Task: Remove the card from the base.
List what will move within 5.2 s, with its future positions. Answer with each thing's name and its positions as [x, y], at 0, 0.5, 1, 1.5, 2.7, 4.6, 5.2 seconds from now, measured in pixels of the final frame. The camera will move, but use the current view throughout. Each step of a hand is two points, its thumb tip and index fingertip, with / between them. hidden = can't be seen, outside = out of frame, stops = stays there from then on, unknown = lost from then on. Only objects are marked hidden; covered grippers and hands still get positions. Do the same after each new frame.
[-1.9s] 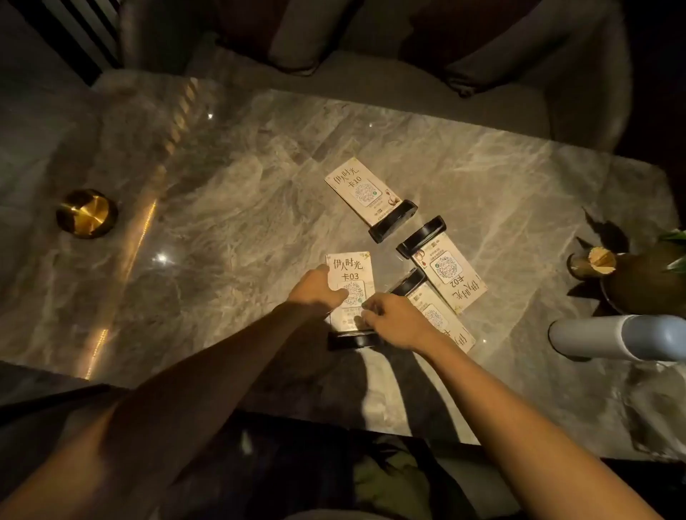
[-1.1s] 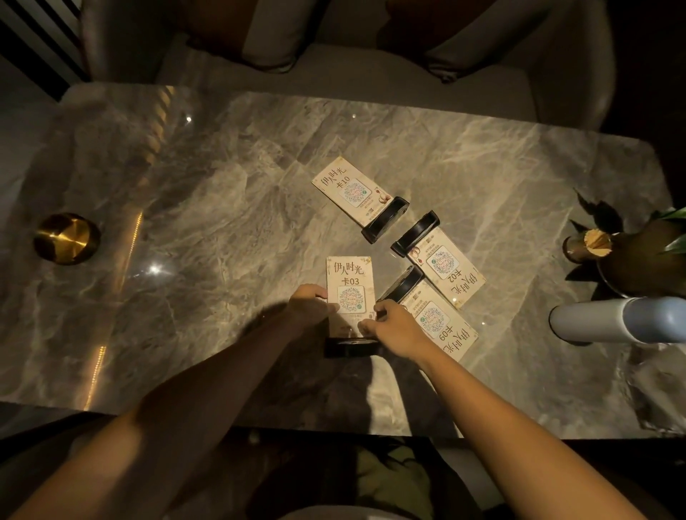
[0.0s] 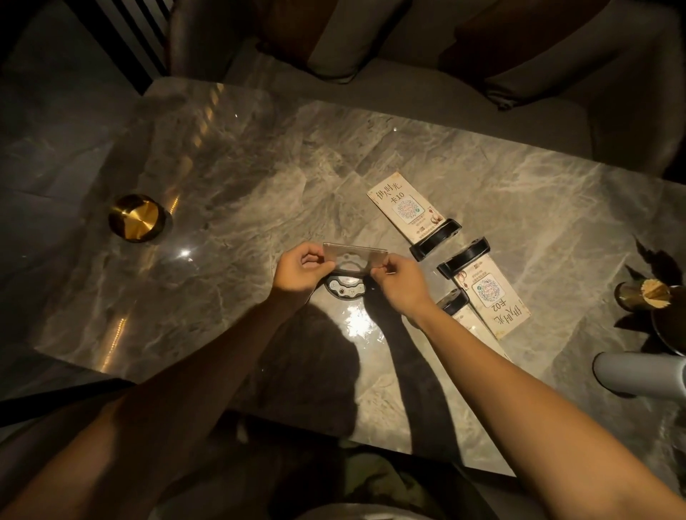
card stand 09 with black base: [472, 324] [472, 324] [472, 324] [482, 346] [446, 295] stops
card stand 02 with black base: [487, 288] [487, 288] [487, 288] [487, 288] [487, 288] [505, 281] [562, 234]
left hand: [332, 266]/[328, 258] [383, 300]/[373, 307] [484, 320]/[471, 296] [460, 309]/[459, 302] [437, 281]/[439, 277] [486, 248]/[481, 239] [528, 228]/[513, 210]
right hand: [378, 270]/[376, 273] [421, 280]/[421, 268] [512, 352]/[519, 344] [513, 378]/[517, 376] [476, 292]/[471, 291] [543, 314]/[544, 317] [617, 233]/[610, 226]

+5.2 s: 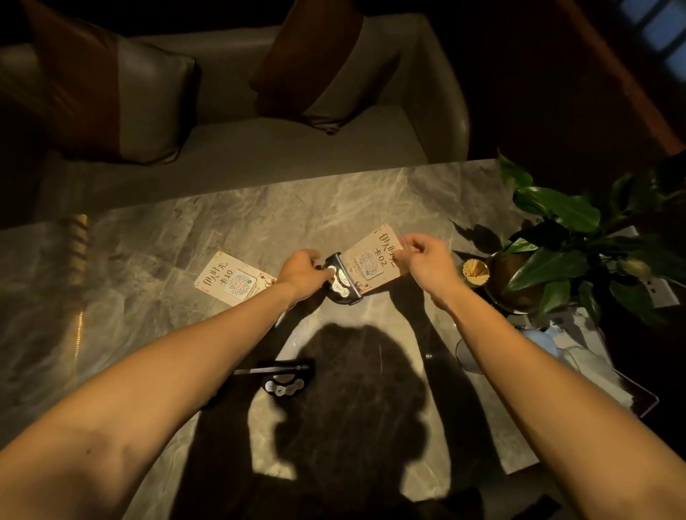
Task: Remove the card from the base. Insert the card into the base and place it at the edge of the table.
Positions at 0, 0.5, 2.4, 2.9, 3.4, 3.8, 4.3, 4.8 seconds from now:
card stand 02 with black base: [366, 265] [374, 270] [373, 262] [373, 262] [373, 262] [373, 262] [383, 267] [384, 273]
card stand 10 with black base: [238, 282] [238, 282] [259, 276] [266, 260] [266, 272] [256, 269] stops
left hand: [338, 269]/[325, 254] [370, 247]/[371, 243] [238, 273]/[234, 274] [239, 261]/[230, 254] [254, 252]/[239, 239] [326, 243]/[315, 214] [373, 264]/[363, 236] [358, 262]/[351, 262]
right hand: [399, 252]/[393, 247] [393, 253]/[384, 250] [274, 273]/[273, 269] [288, 252]/[285, 250] [290, 260]/[287, 246] [361, 221]/[357, 197] [400, 267]/[405, 240] [408, 256]/[402, 255]

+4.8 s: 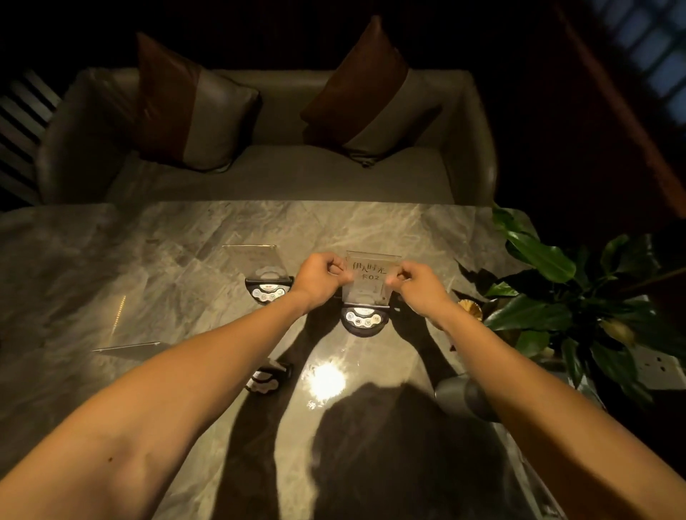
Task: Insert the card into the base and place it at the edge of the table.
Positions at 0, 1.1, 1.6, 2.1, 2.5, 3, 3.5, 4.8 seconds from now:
card stand 02 with black base: [368, 292] [515, 155] [521, 175] [514, 194] [516, 194] [517, 193] [515, 192] [522, 188]
left hand: [347, 277]/[341, 277] [494, 139]/[492, 135] [504, 168]/[504, 162] [500, 185]/[503, 180] [503, 183]/[502, 180] [506, 180]/[505, 178] [504, 179]/[503, 177] [505, 177]/[487, 168]
right hand: [393, 280]/[388, 278] [549, 137]/[542, 130] [551, 166]/[546, 166] [546, 184]/[541, 186] [547, 183]/[542, 184] [548, 182]/[542, 180] [547, 181]/[540, 180] [536, 188]/[533, 188]

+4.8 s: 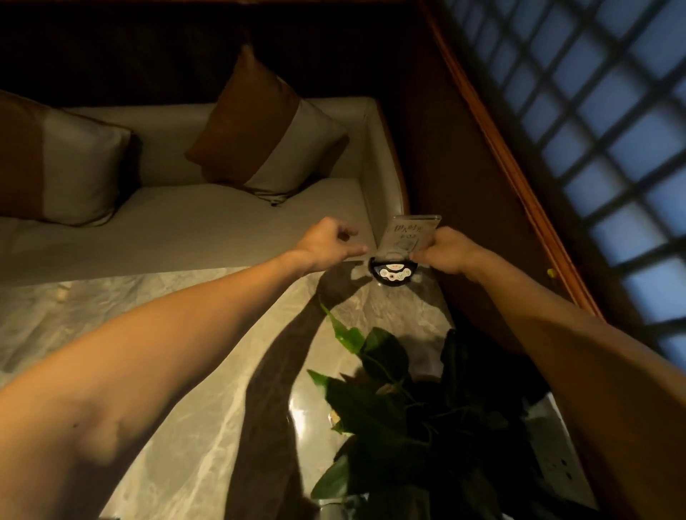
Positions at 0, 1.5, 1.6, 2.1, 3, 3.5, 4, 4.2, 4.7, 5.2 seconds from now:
card stand 10 with black base: hidden [38, 414] [42, 411] [60, 396] [275, 271] [326, 250] [341, 246] stops
left hand: [366, 249]/[354, 233] outside outside [20, 379]/[8, 378] [256, 253]/[251, 250] [310, 238]/[306, 234] [327, 233]/[323, 230] [330, 237]/[326, 234] stops
right hand: [410, 255]/[408, 254] [46, 412]/[65, 367] [53, 406]/[61, 376] [84, 366]/[84, 373] [306, 238]/[306, 241] [352, 222]/[352, 221] [369, 217]/[368, 217] stops

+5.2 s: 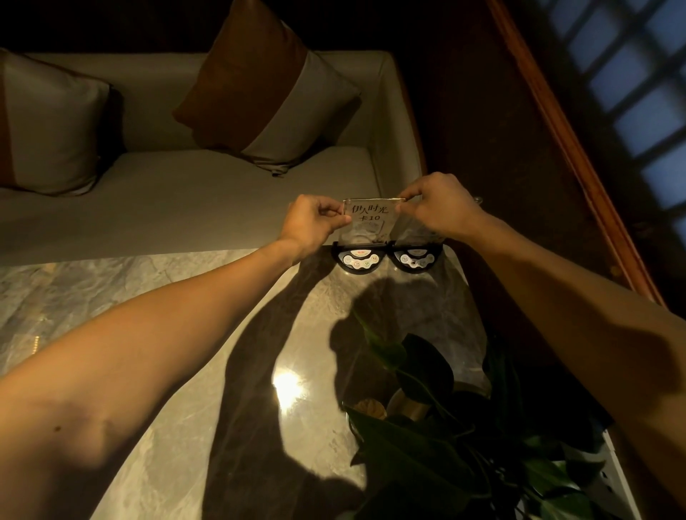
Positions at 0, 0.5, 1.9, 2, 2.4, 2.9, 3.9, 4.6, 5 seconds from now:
card stand 09 with black base: outside outside outside outside outside outside outside outside [44, 484]
card stand 10 with black base: [366, 235] [362, 236] [366, 236] [366, 235] [357, 245] stops
left hand: [347, 222]/[349, 218] [344, 218]/[344, 213] [348, 224]/[347, 220] [349, 224]/[348, 219] [338, 201]/[333, 195] [185, 267]/[184, 227] outside outside outside
right hand: [398, 203]/[396, 201] [395, 206]/[393, 203] [398, 205]/[397, 200] [398, 206]/[397, 200] [384, 204]/[386, 174] [235, 262]/[260, 188] outside outside [36, 467]/[29, 447]

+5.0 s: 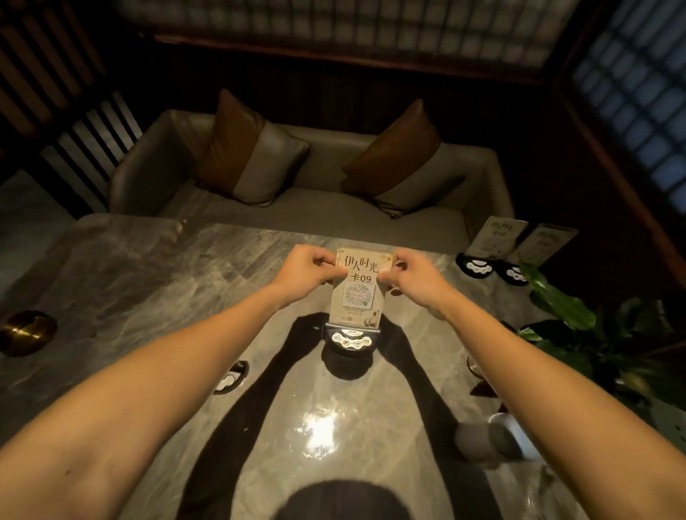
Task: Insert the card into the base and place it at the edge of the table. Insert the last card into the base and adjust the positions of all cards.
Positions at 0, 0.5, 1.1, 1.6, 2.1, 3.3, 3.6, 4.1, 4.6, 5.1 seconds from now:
card stand 03 with black base: [230, 377] [230, 377] [230, 377] [230, 377] [230, 377] [230, 377] [230, 377] [230, 377] [215, 354] [289, 288]
card stand 09 with black base: [357, 299] [424, 229] [444, 233] [449, 236] [452, 235] [446, 241] stops
left hand: [348, 269]/[348, 270] [414, 212]/[413, 211] [437, 219]/[434, 216] [441, 224]/[439, 222] [443, 224]/[443, 221] [398, 216]/[386, 207] [316, 227]/[304, 213] [187, 319]/[189, 294] [193, 352]/[190, 343] [272, 270]/[271, 262]
right hand: [384, 274]/[383, 265] [448, 208]/[451, 209] [471, 216]/[468, 219] [473, 221]/[472, 224] [475, 221]/[473, 224] [412, 209]/[416, 189] [332, 238]/[344, 203] [214, 337]/[229, 286] [228, 345]/[223, 343] [304, 263]/[305, 261]

